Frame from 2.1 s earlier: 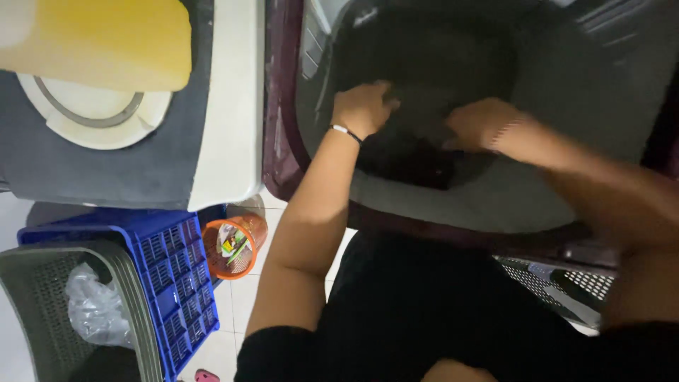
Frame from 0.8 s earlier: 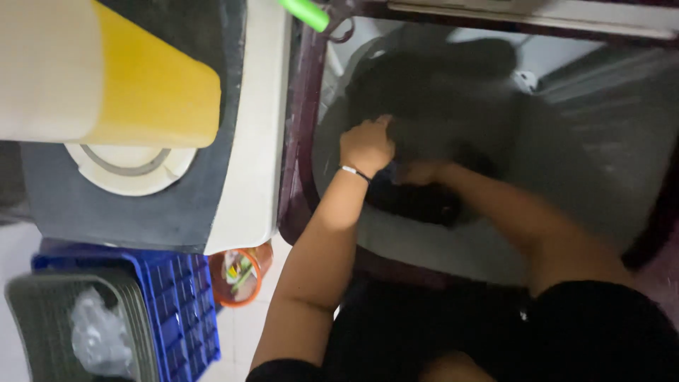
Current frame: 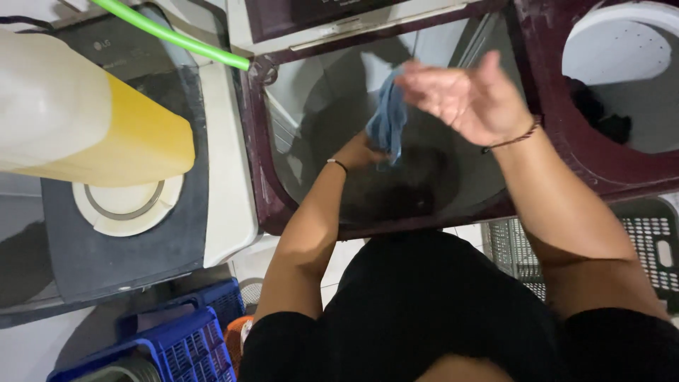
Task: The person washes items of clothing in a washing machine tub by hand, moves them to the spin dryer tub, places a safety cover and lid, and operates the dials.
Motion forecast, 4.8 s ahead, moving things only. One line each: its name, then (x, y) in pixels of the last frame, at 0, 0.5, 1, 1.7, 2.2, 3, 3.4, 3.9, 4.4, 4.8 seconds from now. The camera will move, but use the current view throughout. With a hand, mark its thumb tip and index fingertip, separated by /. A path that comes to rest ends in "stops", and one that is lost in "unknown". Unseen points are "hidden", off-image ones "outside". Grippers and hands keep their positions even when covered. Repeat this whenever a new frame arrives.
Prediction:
light blue cloth: (389, 117) (387, 125) (380, 120) (388, 117) (401, 129) (403, 170) (386, 164) (393, 152) (529, 143) outside
left hand: (390, 160)/(389, 137) (392, 136)/(384, 126) (343, 118)/(389, 136) (391, 132)/(391, 115) (412, 132)/(419, 119) (394, 178)/(418, 162) (386, 173)/(403, 151) (413, 163)/(399, 126) (499, 163)/(490, 109) (496, 148)/(481, 122)
right hand: (492, 55)/(418, 83) (384, 152)/(379, 106) (380, 138)/(380, 111) (403, 115)/(400, 86) (401, 102)/(395, 100) (425, 202)/(405, 157) (389, 150)/(398, 138) (393, 130)/(397, 128) (533, 157)/(539, 99) outside

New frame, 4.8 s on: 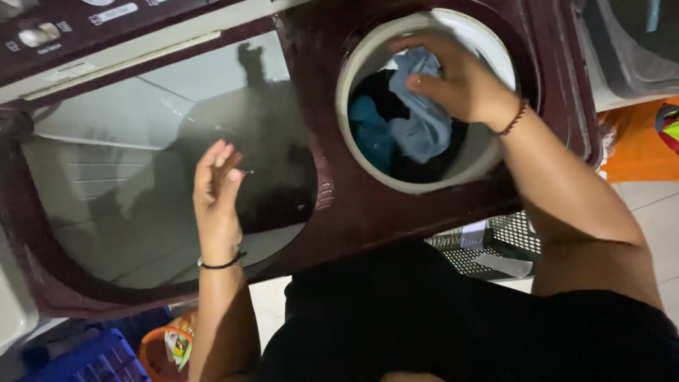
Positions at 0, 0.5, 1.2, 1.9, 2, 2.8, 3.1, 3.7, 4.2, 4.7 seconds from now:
light blue cloth: (422, 108) (417, 138) hidden hidden hidden hidden hidden hidden hidden hidden
maroon garment with white print: (278, 205) (278, 205) (278, 205) (278, 205) (278, 205) (278, 205) (278, 205) (261, 208) (261, 206) (252, 195)
left hand: (238, 171)/(221, 143) (227, 191)/(222, 173) (217, 208)/(215, 191) (179, 233)/(167, 216) (167, 240)/(151, 223) (141, 204)/(118, 186) (152, 224)/(138, 204) (130, 227)/(114, 201) (134, 229)/(121, 206) (147, 231)/(136, 205)
right hand: (411, 84)/(399, 45) (389, 127)/(392, 103) (370, 182)/(357, 168) (392, 132)/(397, 128) (405, 117)/(412, 119) (217, 215)/(215, 189) (240, 192)/(241, 185) (265, 221)/(266, 211) (268, 208)/(274, 205) (249, 172)/(258, 172)

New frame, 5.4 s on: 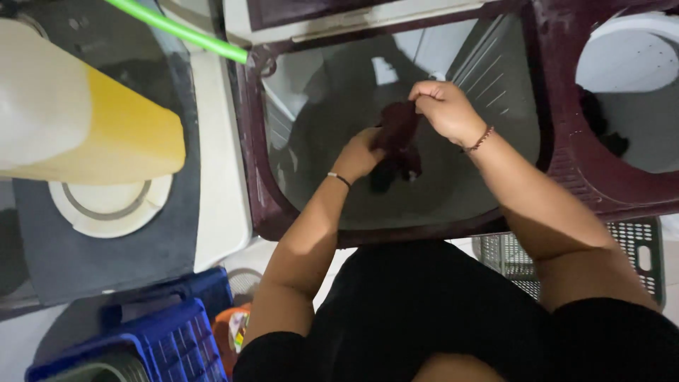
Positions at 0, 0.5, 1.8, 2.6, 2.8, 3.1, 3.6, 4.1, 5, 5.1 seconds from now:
maroon garment with white print: (397, 140) (389, 139) (387, 143) (432, 109) (421, 109) (363, 131) (359, 166) (352, 120) (321, 117) (322, 116)
left hand: (384, 150)/(385, 129) (377, 111)/(379, 103) (359, 132)/(355, 101) (371, 143)/(367, 127) (348, 136)/(344, 125) (349, 139)/(341, 122) (339, 117)/(344, 116) (334, 96)/(369, 97) (294, 112)/(315, 99) (295, 111)/(317, 100)
right hand: (419, 103)/(413, 106) (421, 97)/(419, 88) (360, 94)/(363, 93) unknown

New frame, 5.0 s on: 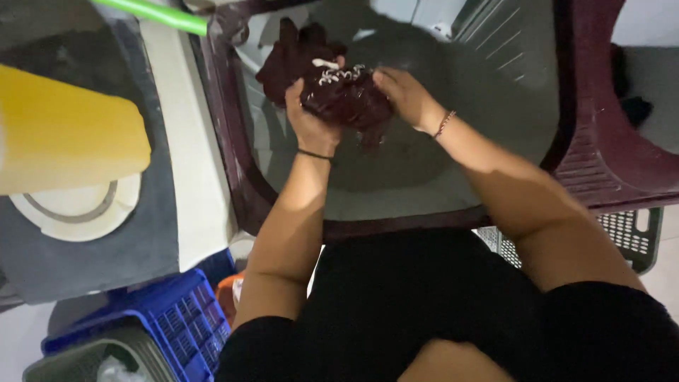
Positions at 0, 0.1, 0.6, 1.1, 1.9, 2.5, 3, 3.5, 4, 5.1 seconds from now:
maroon garment with white print: (327, 85) (328, 85) (317, 101) (318, 92) (330, 94) (359, 103) (375, 106) (378, 99) (376, 98) (475, 152)
left hand: (298, 81)/(321, 65) (298, 80)/(323, 67) (286, 91)/(308, 77) (296, 83)/(317, 76) (309, 85)/(328, 82) (336, 84)/(351, 80) (387, 102)/(382, 95) (372, 92)/(379, 74) (366, 92)/(372, 65) (415, 147)/(419, 121)
right hand: (376, 75)/(365, 80) (378, 72)/(359, 94) (353, 149)/(345, 91) (352, 137)/(346, 79) (360, 145)/(352, 131) (406, 52)/(358, 68) (398, 44)/(403, 29) (444, 27)/outside (409, 45)/(409, 38) (628, 210)/(647, 197)

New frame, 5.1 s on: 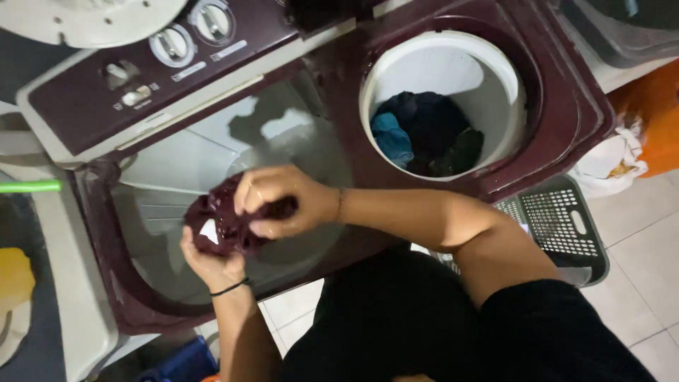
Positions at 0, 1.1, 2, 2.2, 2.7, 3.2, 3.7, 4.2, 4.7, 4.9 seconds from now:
maroon garment with white print: (231, 215) (277, 222) (291, 212) (288, 206) (318, 117) (466, 96) (401, 121) stops
left hand: (184, 230)/(199, 207) (267, 252)/(243, 239) (325, 265)/(327, 252) (310, 258)/(305, 241) (210, 246)/(203, 224) (240, 237)/(234, 224) (231, 244)/(240, 244) (213, 259)/(206, 244) (201, 261)/(183, 250) (222, 261)/(220, 261)
right hand: (254, 230)/(257, 217) (273, 168)/(270, 168) (268, 187)/(273, 183) (267, 176)/(271, 175) (333, 114)/(336, 92) (496, 41)/(506, 30) (423, 130)/(417, 109) (430, 136)/(428, 118) (380, 140)/(388, 125) (358, 146)/(371, 131)

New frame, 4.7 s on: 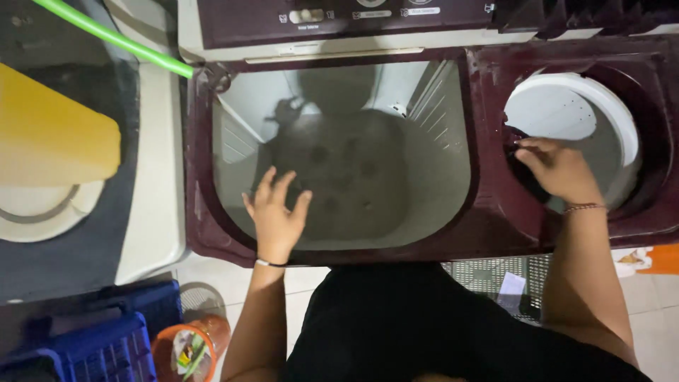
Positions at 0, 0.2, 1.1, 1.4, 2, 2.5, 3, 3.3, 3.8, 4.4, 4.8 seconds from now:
white perforated safety cover: hidden hidden outside outside outside outside (498, 85) (541, 118) (670, 126) (482, 152) (424, 164)
left hand: (309, 196)/(295, 178) (318, 205)/(315, 204) (329, 103)/(321, 90) outside outside outside (369, 169)/(366, 130) (459, 165)/(465, 139) (578, 122)/(560, 85) (407, 173)/(402, 147) (363, 187)/(356, 162)
right hand: (519, 155)/(526, 145) (499, 152)/(513, 144) (522, 190)/(522, 182) (521, 192)/(520, 183) (517, 197)/(513, 187) (514, 189)/(510, 181) (571, 172)/(579, 158) (569, 158)/(594, 115) outside (557, 127)/(552, 116) (484, 163)/(466, 155)

